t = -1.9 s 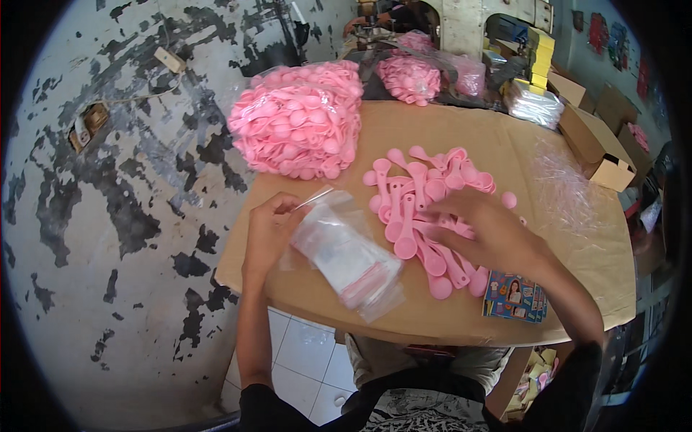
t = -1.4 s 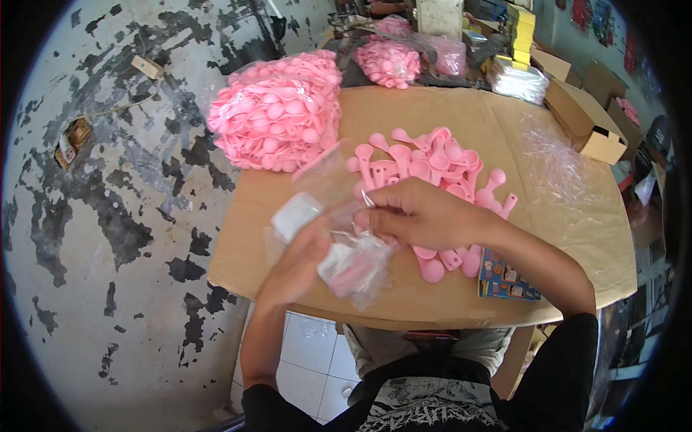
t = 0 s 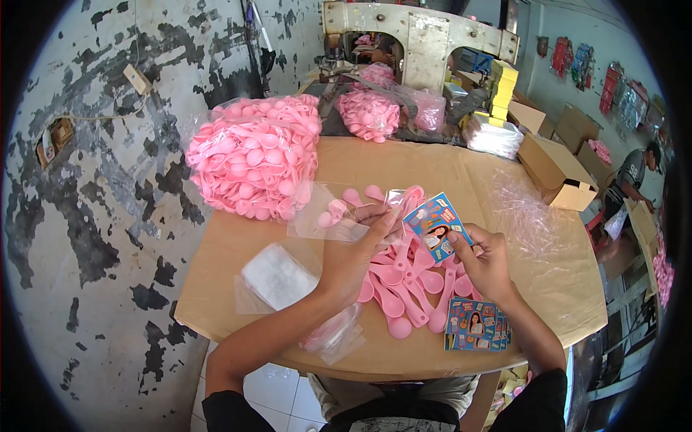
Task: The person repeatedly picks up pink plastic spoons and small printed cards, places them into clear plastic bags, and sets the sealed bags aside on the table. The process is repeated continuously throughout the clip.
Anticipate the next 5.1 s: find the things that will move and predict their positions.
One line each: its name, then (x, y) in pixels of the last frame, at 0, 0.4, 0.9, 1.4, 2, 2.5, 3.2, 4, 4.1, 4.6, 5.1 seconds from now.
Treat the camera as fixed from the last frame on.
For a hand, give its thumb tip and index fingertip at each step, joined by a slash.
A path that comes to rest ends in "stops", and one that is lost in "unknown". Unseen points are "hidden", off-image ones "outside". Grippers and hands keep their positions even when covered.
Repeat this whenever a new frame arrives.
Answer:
clear plastic bag: (344, 214) (340, 215) (373, 224) (377, 240) (402, 262) (380, 242) (383, 236) (448, 217) (447, 218) (438, 221) (416, 252)
blue printed card with yellow back: (439, 227) (434, 234) (414, 246) (391, 252) (391, 259) (344, 233) (351, 229) (447, 222) (445, 227) (438, 248) (396, 281)
pink plastic spoon: (475, 272) (475, 272) (475, 272) (475, 272) (475, 272) (475, 272) (464, 254) (453, 214) (450, 216) (437, 225) (417, 248)
left hand: (388, 214)/(386, 212) (390, 217)/(386, 212) (421, 249)/(419, 229) (415, 242)/(430, 215) (420, 259)/(420, 225) (398, 269)/(384, 214) (401, 263)/(388, 203) (432, 248)/(412, 185) (449, 253)/(443, 203) (426, 188)/(437, 192) (420, 217)/(428, 210)
right hand: (450, 237)/(444, 237) (447, 243)/(440, 241) (430, 254)/(422, 247) (425, 264)/(413, 251) (423, 271)/(422, 268) (474, 241)/(468, 240) (474, 263)/(465, 257) (468, 190)/(473, 189) (461, 195)/(464, 192) (455, 189)/(449, 181) (443, 208)/(442, 194)

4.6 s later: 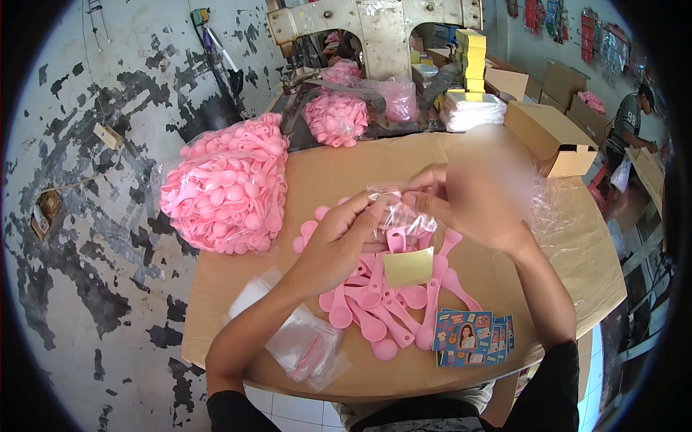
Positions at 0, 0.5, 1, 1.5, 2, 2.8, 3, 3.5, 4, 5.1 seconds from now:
clear plastic bag: (405, 235) (386, 273) (410, 248) (396, 240) (420, 257) (408, 271) (409, 274) (572, 332) hidden hidden
blue printed card with yellow back: (408, 267) (365, 308) (413, 282) (396, 267) (420, 277) (405, 282) (407, 286) (565, 344) hidden hidden
pink plastic spoon: (398, 246) (377, 275) (400, 254) (391, 240) (417, 248) (411, 254) (412, 256) (575, 325) hidden hidden
clear plastic bag: hidden hidden hidden hidden hidden hidden hidden (279, 336) (279, 336) (394, 259)
left hand: (381, 205)/(400, 202) (382, 237)/(393, 224) (373, 200)/(398, 206) (368, 194)/(389, 194) (400, 219)/(412, 213) (391, 241)/(400, 244) (395, 251)/(397, 242) (283, 180)/(293, 129) (147, 170)/(149, 123) (407, 242)/(429, 243)
right hand: (417, 197)/(411, 188) (406, 222)/(402, 207) (510, 147)/(503, 154) (421, 221)/(407, 203) (430, 235)/(417, 223) (452, 255)/(432, 254) (457, 249)/(439, 249) (580, 313)/(578, 293) (412, 324)/(415, 302) (461, 316)/(450, 297)

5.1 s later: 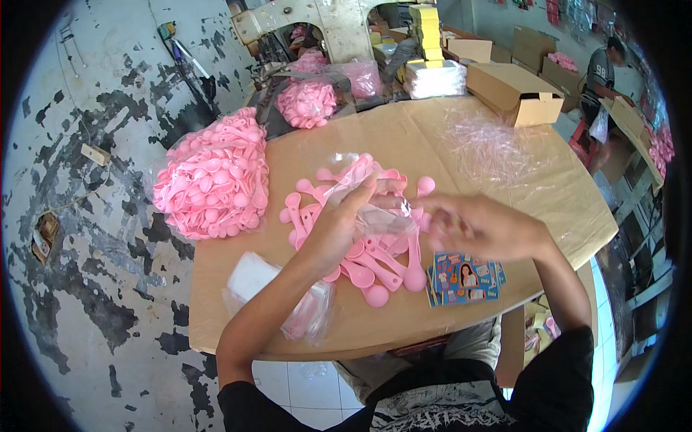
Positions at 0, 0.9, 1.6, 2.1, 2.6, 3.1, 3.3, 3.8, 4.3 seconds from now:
clear plastic bag: (370, 200) (316, 207) (366, 206) (343, 207) (334, 193) (336, 193) (336, 200) (356, 185) (374, 232)
blue printed card with yellow back: (463, 272) (396, 197) (370, 208) (308, 215) (302, 202) (320, 202) (326, 207) (361, 189) (380, 270)
pink plastic spoon: hidden hidden hidden hidden (448, 183) (409, 182) (379, 191) (364, 191) (365, 237)
left hand: (376, 179)/(401, 185) (346, 190)/(353, 185) (351, 196)/(351, 172) (350, 216)/(333, 177) (337, 202)/(317, 167) (350, 204)/(332, 165) (352, 205)/(336, 170) (371, 212)/(341, 167) (363, 215)/(383, 206)
right hand: (442, 246)/(429, 231) (397, 190)/(391, 197) (374, 205)/(368, 204) (409, 229)/(425, 224) (460, 185)/(462, 186) (421, 175)/(414, 171) (394, 185)/(384, 174) (377, 169)/(373, 168) (358, 182)/(353, 173)

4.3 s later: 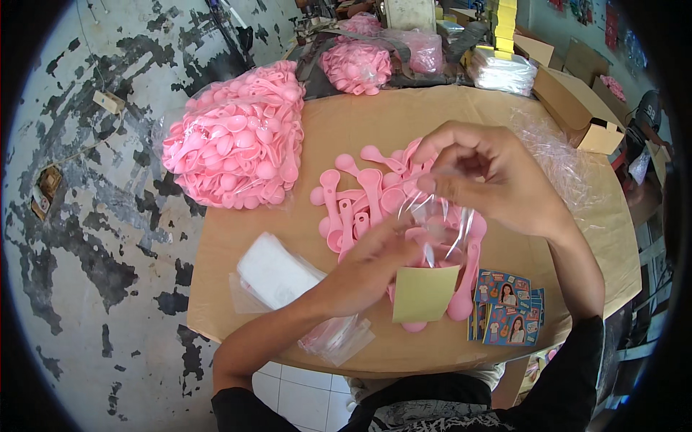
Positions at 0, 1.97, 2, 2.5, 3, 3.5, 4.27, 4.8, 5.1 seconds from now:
clear plastic bag: (432, 254) (419, 249) (417, 249) (423, 240) (429, 228) (425, 233) (435, 246) (432, 244) (429, 240)
blue printed card with yellow back: (424, 294) (416, 278) (412, 278) (419, 272) (432, 252) (424, 254) (433, 256) (430, 256) (429, 252)
pink plastic spoon: (419, 257) (411, 245) (408, 244) (414, 235) (418, 215) (416, 217) (424, 225) (421, 222) (417, 220)
left hand: (425, 231)/(445, 218) (398, 191)/(423, 192) (396, 190)/(422, 191) (414, 204)/(430, 210) (398, 185)/(423, 184) (397, 191)/(417, 182) (409, 214)/(431, 204) (396, 214)/(413, 216) (416, 234)/(402, 220)
right hand: (432, 188)/(424, 173) (532, 174)/(528, 173) (536, 161)/(528, 158) (542, 138)/(529, 129) (431, 205)/(420, 187) (445, 207)/(429, 196) (473, 211)/(452, 218) (474, 213)/(460, 224) (477, 189)/(466, 188)

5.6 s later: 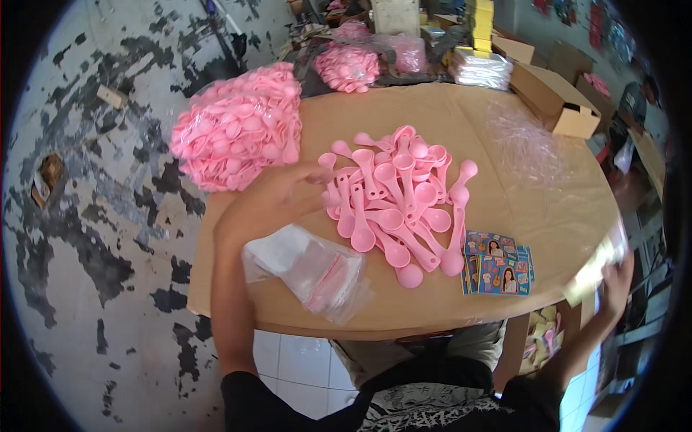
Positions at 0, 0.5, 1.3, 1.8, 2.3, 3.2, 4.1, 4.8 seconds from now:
clear plastic bag: (306, 270) (306, 270) (304, 255) (346, 223) (386, 143) (323, 145) (362, 164) (371, 160)
blue printed card with yellow back: (504, 278) (504, 278) (504, 278) (494, 248) (483, 222) (403, 150) (407, 167) (397, 173)
left hand: (321, 211)/(325, 178) (309, 290)/(312, 259) (306, 291)/(297, 271) (389, 245)/(394, 223) (420, 145)/(419, 138) (366, 142)/(366, 138) (376, 137)/(398, 131) (390, 159)/(400, 128)
right hand: (598, 264)/(603, 242) (593, 244)/(591, 231) (331, 227)/(336, 226) (445, 270)/(428, 260) (489, 231)/(483, 218) (410, 159)/(400, 154) (413, 167)/(395, 168) (411, 173)/(402, 171)

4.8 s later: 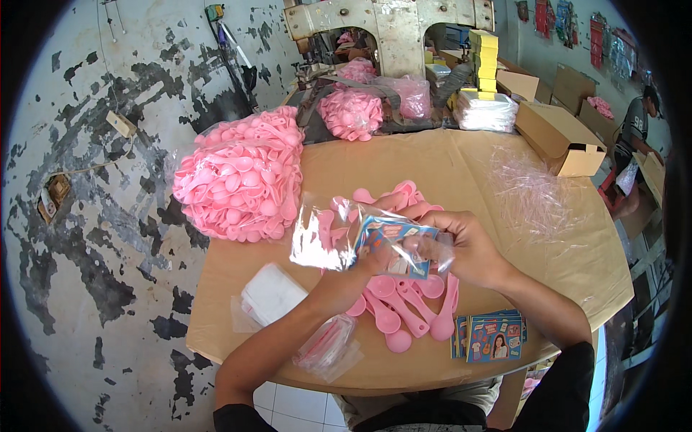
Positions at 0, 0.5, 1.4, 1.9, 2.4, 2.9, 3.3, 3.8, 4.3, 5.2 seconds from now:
clear plastic bag: (368, 238) (363, 235) (365, 231) (359, 223) (366, 227) (347, 224) (470, 174) (398, 237) (408, 270) (383, 242)
blue printed card with yellow back: (396, 247) (342, 237) (349, 231) (344, 224) (349, 228) (329, 225) (439, 189) (411, 247) (405, 304) (378, 270)
pink plastic spoon: hidden hidden (459, 222) (446, 205) (441, 223) (411, 230) (463, 176) (392, 247) (398, 275) (375, 248)
left hand: (387, 238)/(402, 199) (387, 256)/(372, 206) (390, 248)/(378, 205) (383, 239)/(374, 195) (391, 243)/(377, 200) (386, 231)/(366, 189) (384, 235)/(373, 168) (422, 266)/(414, 231) (404, 274)/(424, 259) (366, 207)/(359, 177)
right hand: (411, 246)/(402, 241) (433, 243)/(439, 251) (470, 210)/(464, 199) (448, 206)/(445, 187) (449, 226)/(443, 217) (431, 245)/(420, 226) (540, 119)/(524, 114) (399, 216)/(398, 219) (410, 205)/(396, 177) (408, 192)/(397, 175)

